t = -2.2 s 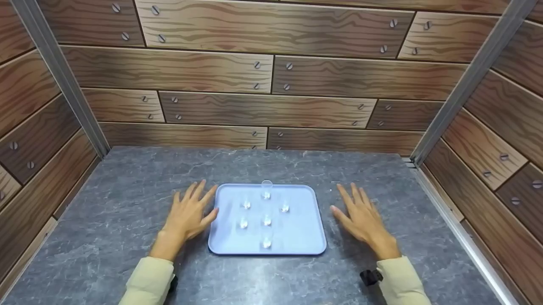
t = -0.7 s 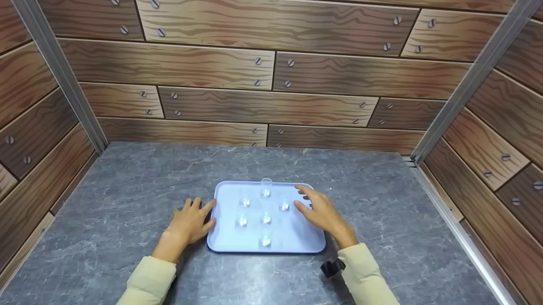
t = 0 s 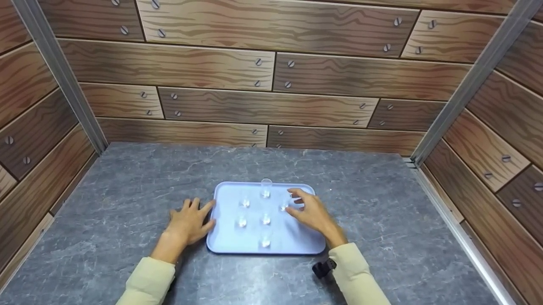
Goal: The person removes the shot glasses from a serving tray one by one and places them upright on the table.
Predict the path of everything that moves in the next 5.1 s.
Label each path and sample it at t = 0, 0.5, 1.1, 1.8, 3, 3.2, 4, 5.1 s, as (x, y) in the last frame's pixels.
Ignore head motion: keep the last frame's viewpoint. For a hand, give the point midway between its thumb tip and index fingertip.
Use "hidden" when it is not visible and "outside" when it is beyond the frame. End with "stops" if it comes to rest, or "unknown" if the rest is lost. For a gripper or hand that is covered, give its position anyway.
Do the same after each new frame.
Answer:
clear shot glass: (284, 203) (284, 203) (288, 203) (314, 204) (366, 200) (371, 201) (382, 201) hidden
right hand: (294, 202) (290, 202) (291, 202) (315, 202) (368, 196) (373, 197) (384, 199) (366, 188)

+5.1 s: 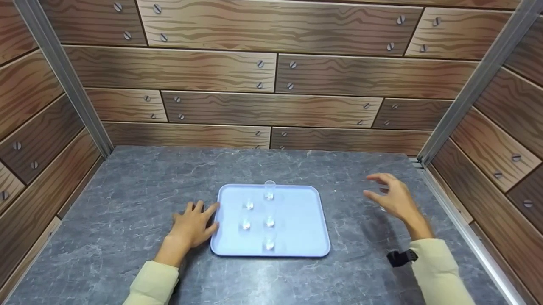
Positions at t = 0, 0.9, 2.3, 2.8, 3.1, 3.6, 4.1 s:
clear shot glass: (269, 241) (269, 241) (269, 241) (270, 239) (271, 238) (295, 221) (327, 206)
right hand: (371, 189) (316, 212) (277, 235) (274, 238) (277, 240) (300, 223) (331, 207)

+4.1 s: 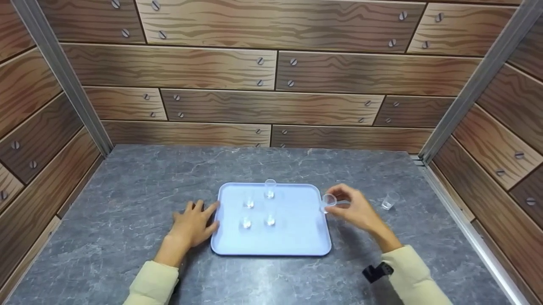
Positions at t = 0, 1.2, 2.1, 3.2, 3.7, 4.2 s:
clear shot glass: (327, 204) (352, 199) stops
right hand: (332, 205) (357, 197) (359, 192) (358, 184) (336, 190) (313, 201)

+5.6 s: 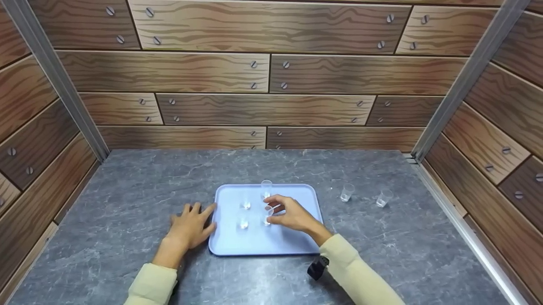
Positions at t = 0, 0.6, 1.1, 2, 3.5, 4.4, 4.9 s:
clear shot glass: (268, 216) (268, 216) (282, 210) (333, 208) (366, 209) stops
right hand: (274, 213) (274, 216) (288, 211) (336, 207) (370, 207) (366, 195) (349, 192)

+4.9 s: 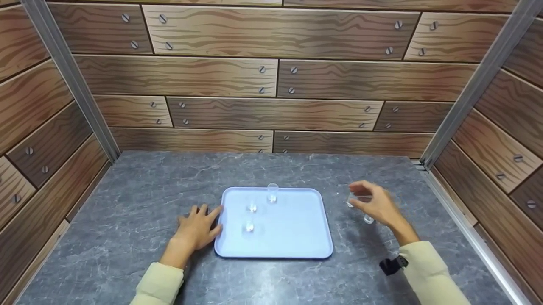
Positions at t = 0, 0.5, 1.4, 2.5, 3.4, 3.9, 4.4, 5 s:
clear shot glass: (272, 193) (272, 193) (272, 193) (272, 193) (273, 193) (274, 194) (276, 195) (295, 199)
right hand: (355, 197) (331, 198) (299, 194) (280, 193) (281, 194) (281, 194) (282, 196) (300, 200)

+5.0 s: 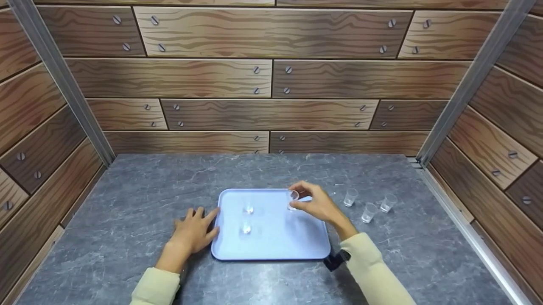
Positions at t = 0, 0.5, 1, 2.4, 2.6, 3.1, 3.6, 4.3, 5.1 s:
clear shot glass: (292, 200) (313, 209) (329, 216) (371, 210) (380, 210) (394, 212) (401, 217) (403, 227) (401, 230)
right hand: (297, 200) (317, 209) (332, 215) (373, 211) (381, 209) (396, 210) (403, 215) (406, 227) (405, 232)

